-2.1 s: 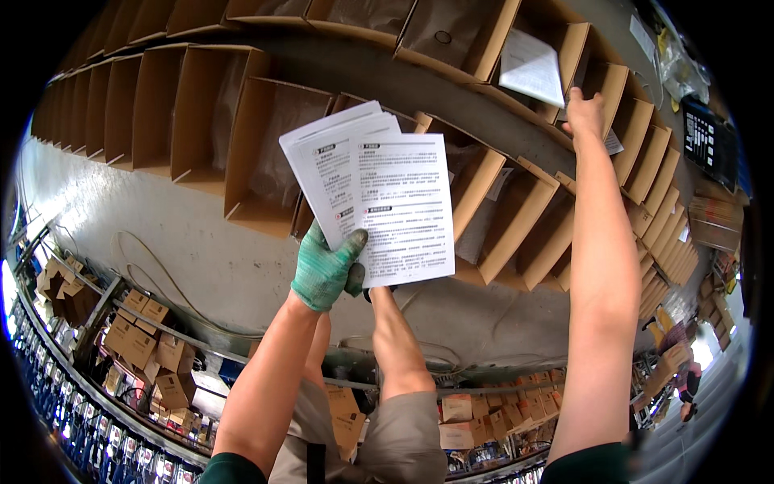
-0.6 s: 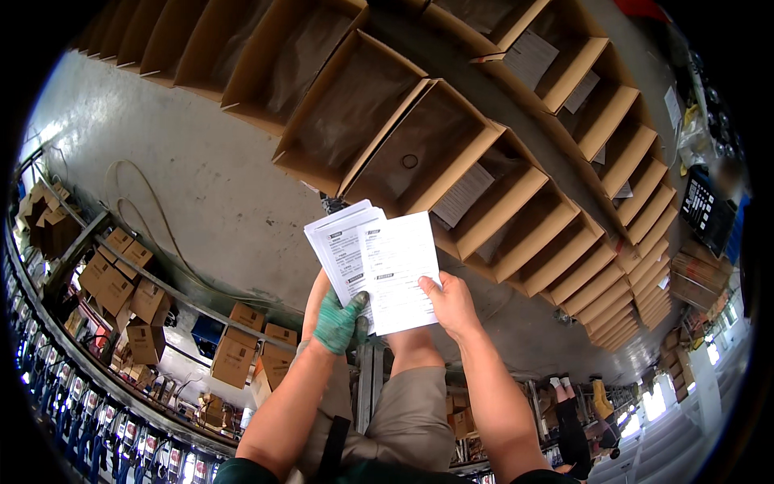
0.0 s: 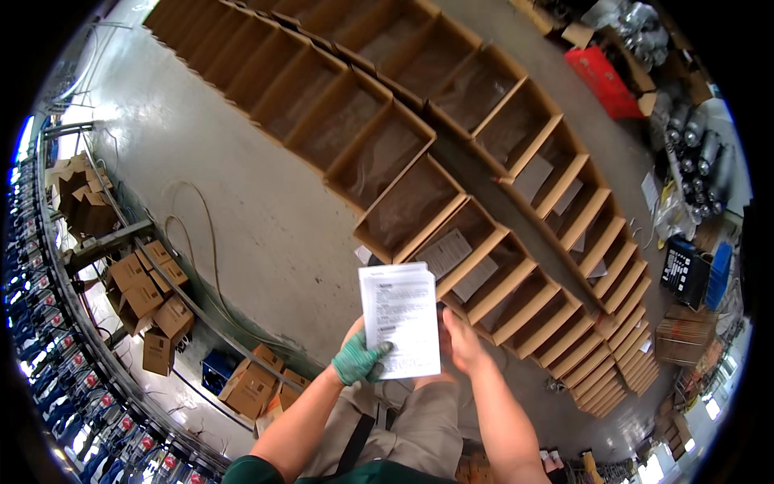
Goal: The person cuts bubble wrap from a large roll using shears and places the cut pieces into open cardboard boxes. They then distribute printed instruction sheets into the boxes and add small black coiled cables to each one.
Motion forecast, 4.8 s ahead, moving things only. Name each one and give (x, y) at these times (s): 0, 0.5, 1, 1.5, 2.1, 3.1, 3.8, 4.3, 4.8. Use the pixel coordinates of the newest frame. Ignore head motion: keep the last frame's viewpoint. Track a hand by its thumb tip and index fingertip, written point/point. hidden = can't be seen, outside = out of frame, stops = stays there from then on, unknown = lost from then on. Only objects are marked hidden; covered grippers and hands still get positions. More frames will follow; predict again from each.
stack of printed instruction sheets: (399, 321) (471, 420) outside outside (253, 304) (234, 286) (358, 259) (348, 206) (394, 182)
printed instruction sheet: hidden hidden hidden hidden hidden hidden (373, 278) (434, 227) hidden
left hand: (395, 347)/(392, 329) (437, 440)/(443, 393) outside/(455, 470) outside/(421, 482) (210, 329)/(235, 305) (181, 331)/(210, 287) (325, 275)/(337, 264) (325, 211)/(331, 210) (376, 188)/(379, 188)
right hand: (450, 314)/(437, 319) (482, 438)/(494, 419) outside/(550, 474) outside unknown

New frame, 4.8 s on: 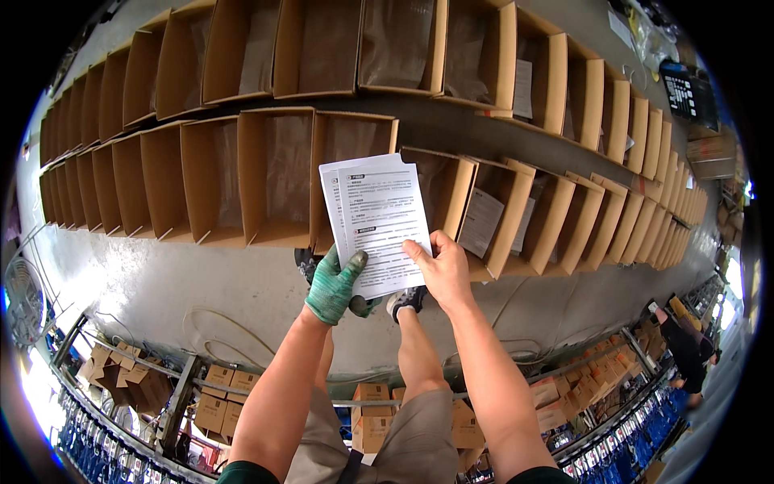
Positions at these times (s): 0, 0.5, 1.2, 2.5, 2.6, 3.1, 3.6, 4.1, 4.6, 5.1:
stack of printed instruction sheets: (376, 225) (377, 159) (356, 163) (278, 251) (277, 257) (253, 258) (219, 249) (199, 200) (213, 187) (225, 192)
printed instruction sheet: hidden (468, 128) (476, 81) stops
printed instruction sheet: hidden hidden (412, 161) (379, 68) stops
printed instruction sheet: hidden hidden hidden (360, 215) (363, 206) (333, 159) stops
printed instruction sheet: hidden hidden hidden hidden hidden (318, 242) (300, 186) (293, 167) (286, 146) (286, 146)
printed instruction sheet: hidden hidden hidden hidden hidden hidden hidden (260, 177) (306, 37) (306, 37)
left hand: (364, 253)/(366, 242) (368, 185)/(369, 177) (364, 188)/(366, 179) (272, 275)/(273, 265) (267, 281)/(269, 272) (258, 285)/(262, 273) (210, 272)/(214, 261) (196, 226)/(205, 216) (204, 214)/(214, 201) (205, 218)/(219, 204)
right hand: (408, 244)/(417, 253) (488, 143)/(480, 153) (432, 170)/(427, 179) (382, 228)/(387, 237) (387, 220)/(400, 224) (325, 259)/(325, 270) (292, 210)/(318, 201) (281, 189)/(282, 197) (279, 119)/(307, 131) (251, 190)/(256, 201)

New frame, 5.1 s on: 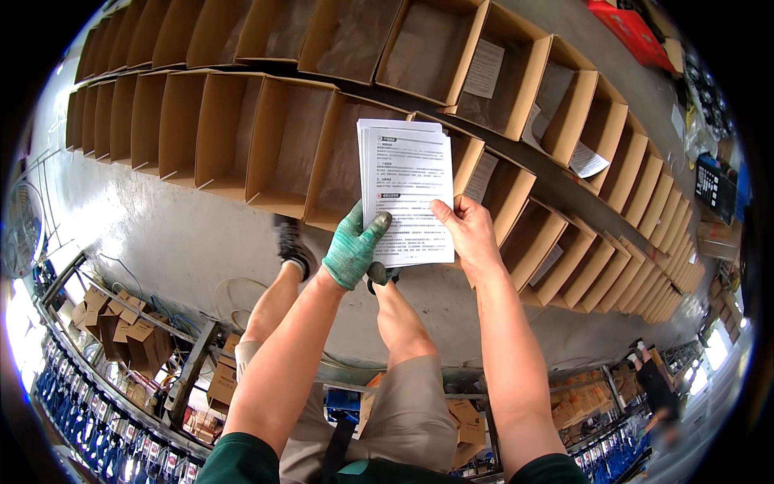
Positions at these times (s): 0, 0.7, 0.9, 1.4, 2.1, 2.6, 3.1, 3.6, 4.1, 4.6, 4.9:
stack of printed instruction sheets: (406, 192) (321, 155) (320, 155) (292, 190) (280, 194) (267, 206) (227, 181) (212, 202) (216, 170) (236, 177) (231, 185)
printed instruction sheet: hidden (387, 173) (432, 125) (412, 44) (412, 44) (412, 44) hidden hidden hidden hidden hidden
printed instruction sheet: hidden hidden hidden hidden (328, 212) (345, 133) stops
printed instruction sheet: hidden hidden hidden hidden hidden hidden (267, 196) (293, 149) (290, 136) (288, 122) (288, 122)
printed instruction sheet: hidden hidden hidden hidden hidden hidden hidden hidden (277, 149) (386, 48) (363, 42)
left hand: (388, 215)/(389, 200) (325, 183)/(334, 174) (300, 178)/(307, 169) (274, 213)/(280, 203) (279, 228)/(287, 215) (251, 227)/(258, 217) (224, 207)/(233, 196) (197, 221)/(201, 214) (212, 190)/(218, 182) (221, 199)/(227, 189) (219, 207)/(224, 197)
right hand: (438, 201)/(434, 212) (417, 180)/(409, 184) (456, 130)/(456, 137) (277, 262)/(251, 256) (346, 221)/(343, 223) (328, 200)/(341, 209) (289, 204)/(290, 211) (301, 165)/(320, 169) (302, 159)/(300, 168) (408, 62)/(411, 70) (404, 43)/(412, 47)

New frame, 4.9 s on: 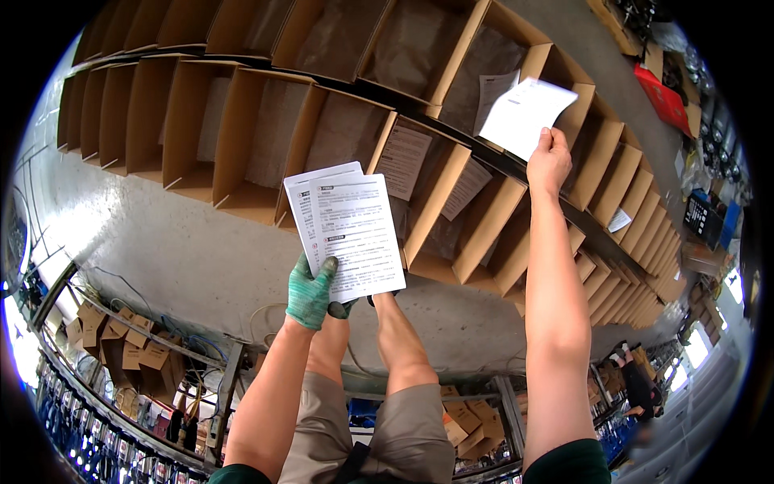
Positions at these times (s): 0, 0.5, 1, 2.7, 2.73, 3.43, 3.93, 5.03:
stack of printed instruction sheets: (346, 232) (347, 231) (310, 242) (208, 170) (208, 167) (197, 144) (175, 162) (135, 135)
printed instruction sheet: (528, 117) (423, 63) (412, 60) stops
printed instruction sheet: hidden hidden hidden (278, 184) (280, 178) (329, 34) stops
printed instruction sheet: hidden hidden hidden hidden hidden (249, 169) (258, 115) (258, 115)
left hand: (335, 259)/(333, 244) (338, 259)/(336, 242) (295, 280)/(296, 259) (211, 207)/(216, 194) (211, 203)/(216, 190) (195, 178)/(204, 165) (158, 185)/(167, 176) (127, 169)/(140, 161)
right hand: (546, 128)/(545, 129) (456, 104)/(462, 105) outside (296, 193)/(295, 199) (298, 188)/(297, 193) (258, 180)/(264, 195) (219, 158)/(234, 174) (172, 156)/(178, 163)

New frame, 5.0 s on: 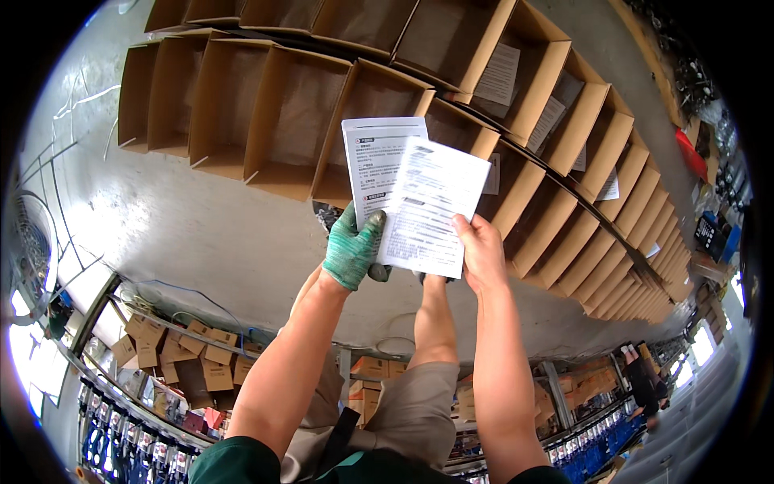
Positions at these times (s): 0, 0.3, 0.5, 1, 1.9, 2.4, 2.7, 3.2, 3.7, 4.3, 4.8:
stack of printed instruction sheets: (377, 169) (350, 194) (372, 200) (343, 163) (302, 139) (291, 166) (251, 152) (217, 156) (206, 151) (252, 146) (239, 157)
printed instruction sheet: (433, 208) (440, 176) (437, 130) (437, 130) (437, 130) (437, 130) hidden hidden hidden hidden hidden
printed instruction sheet: hidden hidden hidden (394, 178) (432, 34) stops
printed instruction sheet: hidden hidden hidden hidden (350, 167) (396, 158) (368, 112) stops
printed instruction sheet: hidden hidden hidden hidden hidden hidden (305, 170) (328, 133) (309, 77) stops
printed instruction sheet: hidden hidden hidden hidden hidden hidden hidden hidden (246, 156) (397, 35) outside
left hand: (381, 214)/(381, 202) (336, 215)/(339, 205) (355, 223)/(357, 212) (347, 189)/(357, 181) (301, 168)/(313, 164) (270, 184)/(277, 177) (252, 180)/(264, 173) (200, 172)/(208, 168) (209, 172)/(224, 165) (229, 167)/(241, 162) (215, 182)/(228, 176)
right hand: (457, 215)/(447, 217) (461, 198)/(481, 198) (396, 215)/(409, 223) (427, 184)/(427, 195) (377, 170)/(372, 181) (414, 172)/(419, 180) (317, 180)/(321, 190) (334, 152)/(354, 155) (280, 165)/(276, 175) (429, 42)/(432, 53) (83, 436)/(78, 395)

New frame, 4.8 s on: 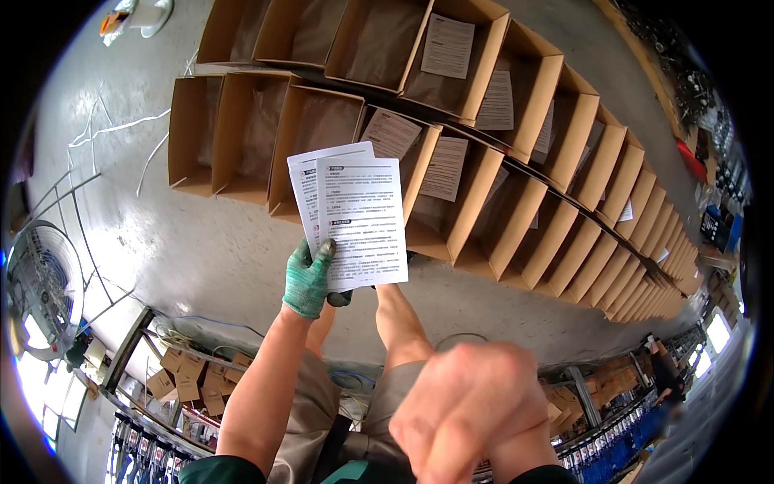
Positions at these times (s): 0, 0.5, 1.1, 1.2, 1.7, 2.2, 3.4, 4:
stack of printed instruction sheets: (351, 218) (316, 204) (245, 179) (230, 162) (275, 141) (240, 130) (199, 177) (164, 182)
printed instruction sheet: hidden (372, 214) (430, 154) (430, 154) (430, 154) (430, 154) (430, 154) hidden
printed instruction sheet: hidden hidden (250, 184) (264, 166) (402, 74) (360, 22) stops
printed instruction sheet: hidden hidden hidden hidden hidden (294, 141) (312, 45) (312, 45)
left hand: (333, 243)/(336, 234) (291, 227)/(304, 221) (225, 199)/(237, 195) (229, 188)/(242, 183) (254, 161)/(264, 157) (242, 152)/(257, 151) (187, 196)/(198, 193) (162, 209)/(178, 205)
right hand: outside/(422, 472) (364, 228)/(366, 244) (267, 191)/(281, 201) (287, 179)/(291, 190) (424, 75)/(432, 85) (316, 142)/(316, 156) (293, 147)/(307, 153) (224, 193)/(225, 197)

